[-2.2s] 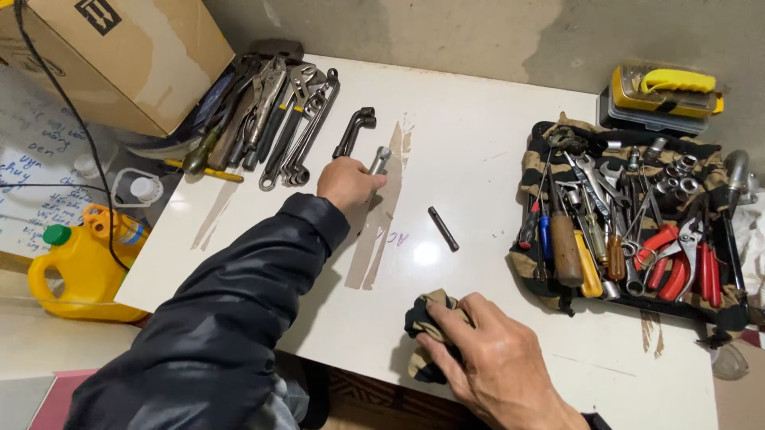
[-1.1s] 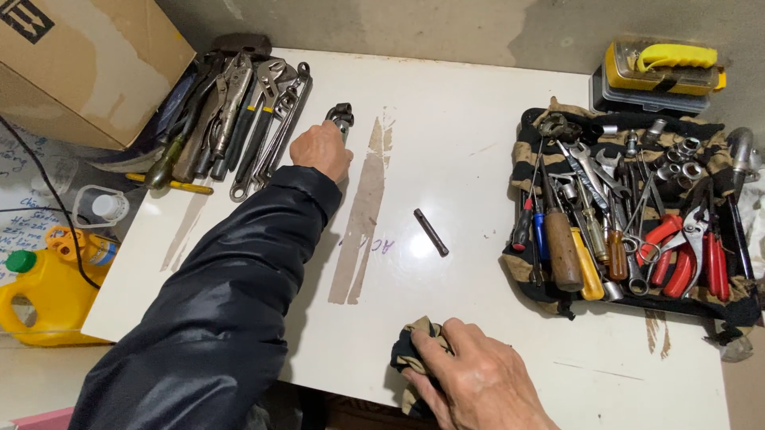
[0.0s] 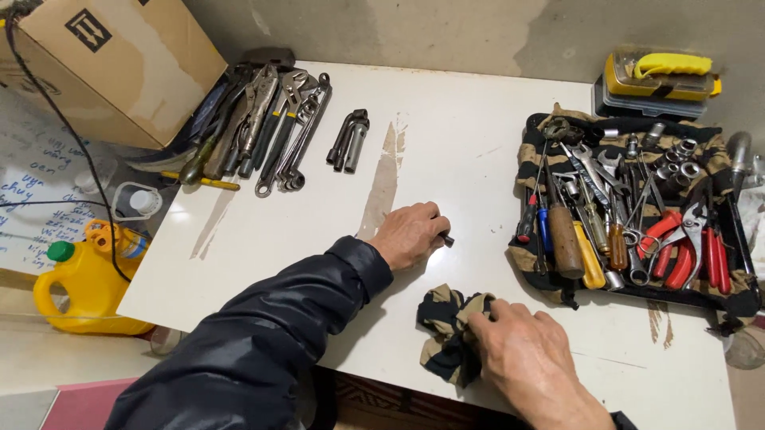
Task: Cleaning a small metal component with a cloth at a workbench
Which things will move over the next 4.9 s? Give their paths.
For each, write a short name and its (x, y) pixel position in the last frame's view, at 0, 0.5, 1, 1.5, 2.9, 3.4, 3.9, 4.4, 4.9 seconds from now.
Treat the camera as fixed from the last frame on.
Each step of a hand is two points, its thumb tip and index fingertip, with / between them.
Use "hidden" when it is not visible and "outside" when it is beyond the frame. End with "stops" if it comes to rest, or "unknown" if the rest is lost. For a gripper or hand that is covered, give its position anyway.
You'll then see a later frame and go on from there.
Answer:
small dark metal tube: (445, 236) (427, 253) hidden hidden (417, 318) (393, 318) (405, 303) stops
black and tan cloth: (454, 332) (499, 295) (437, 325) (435, 335) (425, 346) (397, 354) (440, 312) (414, 340) (407, 344)
left hand: (444, 238)/(440, 232) (439, 239)/(444, 243) (443, 293)/(444, 279) (442, 297)/(443, 328) (436, 298)/(425, 319) (432, 294)/(416, 325) (426, 283)/(401, 315) (431, 293)/(399, 318) (433, 292)/(435, 323)
right hand: (490, 340)/(483, 331) (546, 257)/(551, 257) (461, 290)/(454, 271) (462, 288)/(461, 285) (454, 291)/(455, 284) (437, 296)/(436, 289) (488, 247)/(487, 235) (448, 290)/(449, 286) (447, 294)/(440, 282)

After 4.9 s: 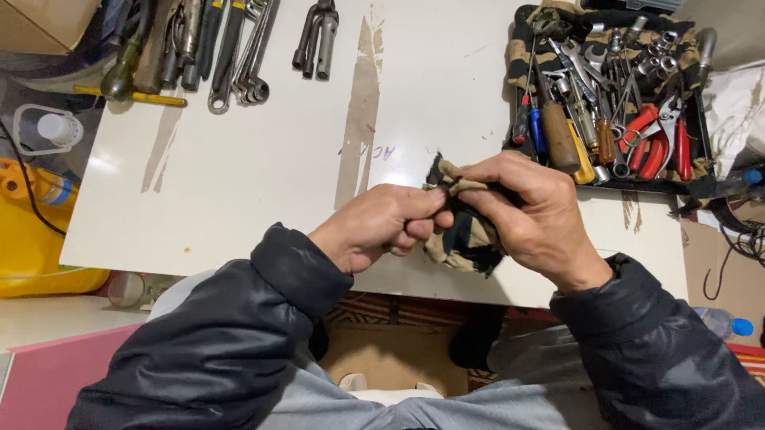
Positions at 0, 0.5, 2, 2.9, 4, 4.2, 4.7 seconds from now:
small dark metal tube: (440, 196) (451, 178) hidden hidden hidden hidden hidden
black and tan cloth: (464, 223) (484, 180) (444, 179) (459, 200) (456, 186) (465, 205) (469, 201)
left hand: (445, 193)/(447, 224) (436, 170)/(443, 208) (441, 176)/(445, 212) (443, 196)/(439, 217) (440, 176)/(446, 213) (446, 184)/(448, 220) (448, 180)/(457, 215)
right hand: (465, 190)/(457, 178) (512, 140)/(509, 129) (461, 193)/(455, 151) (454, 181)/(445, 176) (453, 184)/(454, 160) (468, 169)/(464, 157) (470, 176)/(472, 159)

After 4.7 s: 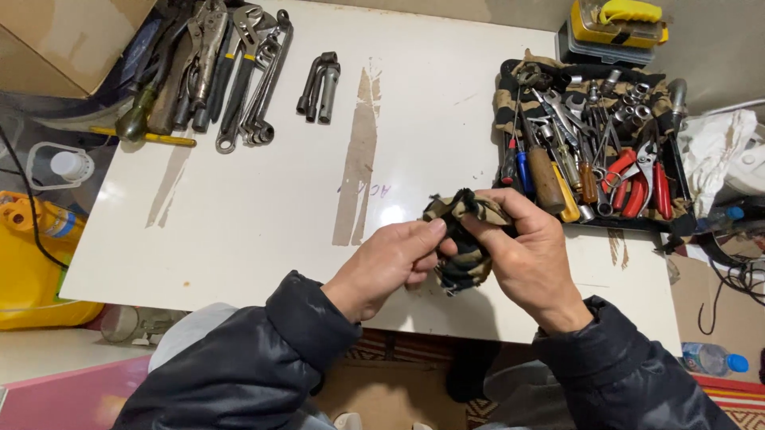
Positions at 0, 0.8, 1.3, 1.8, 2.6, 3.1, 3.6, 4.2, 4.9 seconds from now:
small dark metal tube: hidden (444, 233) (445, 224) (439, 211) (441, 209) (438, 209) (446, 207) (448, 212) (453, 222)
black and tan cloth: (464, 239) (470, 252) (474, 234) (452, 230) (441, 221) (443, 230) (442, 239) (454, 234) (469, 230)
left hand: (444, 220)/(453, 252) (448, 238)/(438, 241) (428, 226)/(440, 250) (427, 221)/(445, 228) (438, 220)/(448, 248) (433, 222)/(449, 217) (435, 224)/(452, 219) (434, 220)/(456, 217) (446, 236)/(455, 210)
right hand: (464, 216)/(466, 200) (463, 219)/(463, 217) (479, 191)/(484, 189) (449, 215)/(451, 204) (448, 213)/(445, 198) (449, 222)/(445, 207) (446, 223)/(441, 211) (459, 209)/(455, 194) (485, 195)/(478, 180)

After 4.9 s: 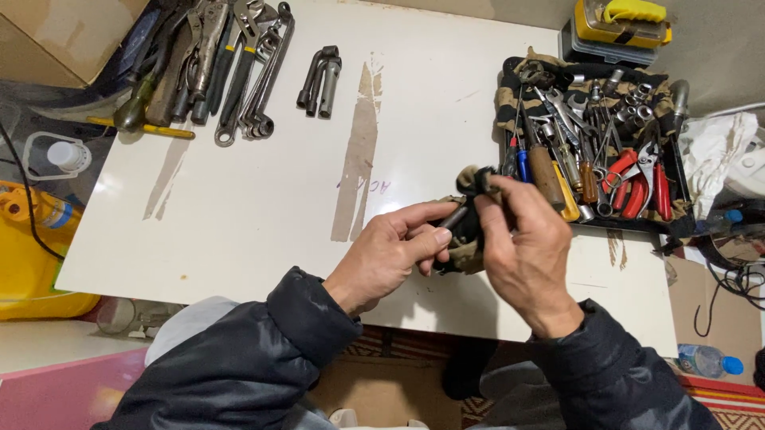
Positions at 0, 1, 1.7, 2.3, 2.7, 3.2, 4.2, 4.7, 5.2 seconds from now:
small dark metal tube: (454, 219) (459, 218) (451, 221) (455, 207) (460, 206) (453, 220) (467, 230) (453, 207) (456, 211)
black and tan cloth: (471, 227) (475, 229) (456, 236) (459, 243) (456, 259) (462, 253) (484, 244) (452, 240) (460, 238)
left hand: (448, 233)/(457, 207) (443, 231)/(459, 222) (447, 232)/(455, 220) (444, 222)/(450, 204) (445, 229)/(449, 206) (444, 228)/(452, 208) (446, 239)/(469, 232) (437, 225)/(453, 213) (445, 223)/(460, 213)
right hand: (488, 192)/(480, 176) (494, 191)/(494, 177) (470, 214)/(465, 199) (470, 210)/(479, 198) (463, 202)/(470, 218) (470, 197)/(479, 214) (494, 199)/(490, 199) (451, 223)/(450, 209) (460, 212)/(457, 202)

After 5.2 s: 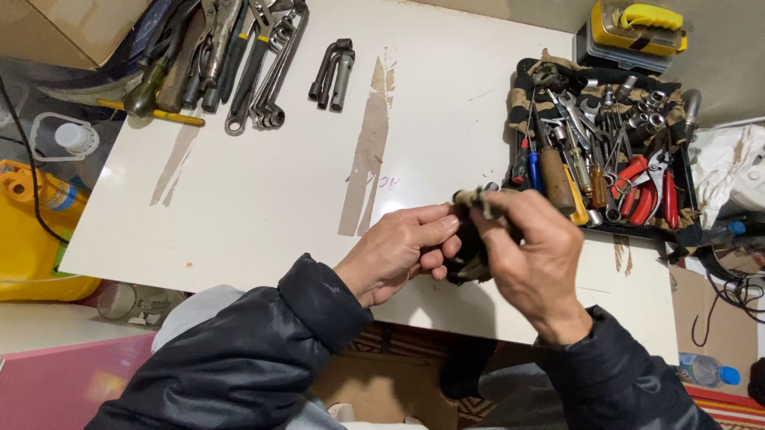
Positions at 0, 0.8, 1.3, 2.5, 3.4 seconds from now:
right hand: (474, 210)/(472, 200) (473, 212)/(471, 201) (484, 201)/(482, 190) (472, 221)/(472, 209) (494, 197)/(492, 183)

